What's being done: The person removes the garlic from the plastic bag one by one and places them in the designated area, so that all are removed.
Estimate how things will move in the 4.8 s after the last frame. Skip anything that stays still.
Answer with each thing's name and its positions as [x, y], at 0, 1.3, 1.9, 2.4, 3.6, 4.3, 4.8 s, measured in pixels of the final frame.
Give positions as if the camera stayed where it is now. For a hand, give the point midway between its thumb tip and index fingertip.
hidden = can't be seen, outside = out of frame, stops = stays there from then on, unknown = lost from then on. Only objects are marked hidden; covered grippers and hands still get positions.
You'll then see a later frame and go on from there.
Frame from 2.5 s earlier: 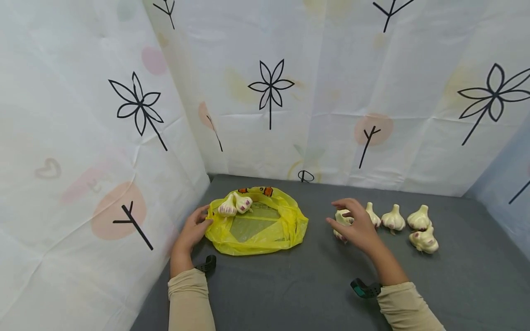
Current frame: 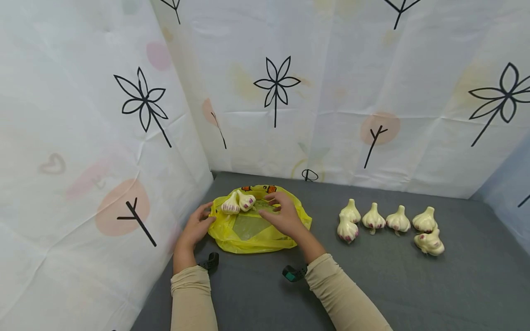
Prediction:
white garlic bulb with purple marks: [247, 202] [246, 201] [244, 201] [245, 200] [255, 198] [262, 199] [271, 204]
right hand: [259, 205] [245, 201] [243, 202] [245, 200] [255, 199] [263, 200] [272, 206]

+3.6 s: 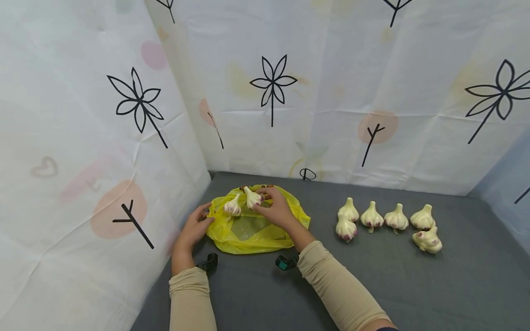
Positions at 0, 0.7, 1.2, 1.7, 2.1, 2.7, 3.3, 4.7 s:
white garlic bulb with purple marks: [253, 199] [260, 199] [269, 204] [279, 208] [288, 212] [312, 216] [342, 218] [393, 231]
right hand: [253, 200] [261, 200] [270, 206] [281, 210] [290, 215] [315, 220] [346, 223] [398, 235]

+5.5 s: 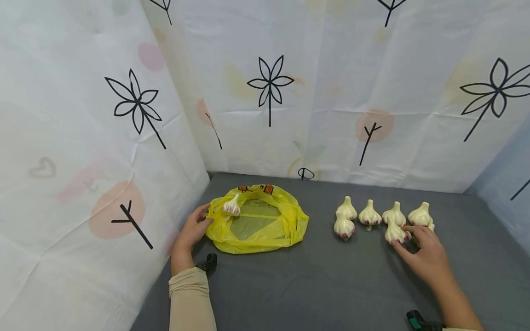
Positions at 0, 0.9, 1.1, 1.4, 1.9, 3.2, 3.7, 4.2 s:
right hand: [399, 238] [399, 237] [398, 236] [392, 231] [371, 223] [299, 206] [277, 206] [251, 210]

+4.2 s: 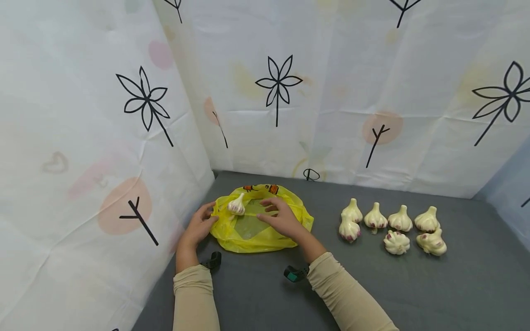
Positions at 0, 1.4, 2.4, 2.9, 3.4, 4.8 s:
white garlic bulb with purple streaks: [237, 206] [237, 204] [243, 203] [258, 199] [268, 203] [308, 212]
right hand: [257, 209] [239, 198] [242, 198] [255, 195] [266, 198] [307, 209]

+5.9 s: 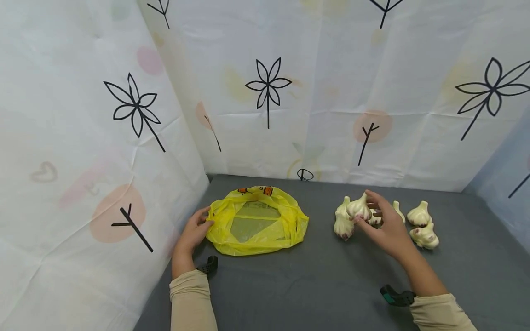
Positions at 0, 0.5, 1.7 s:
white garlic bulb with purple streaks: [359, 209] [369, 217] [367, 229]
right hand: [361, 207] [370, 217] [367, 227]

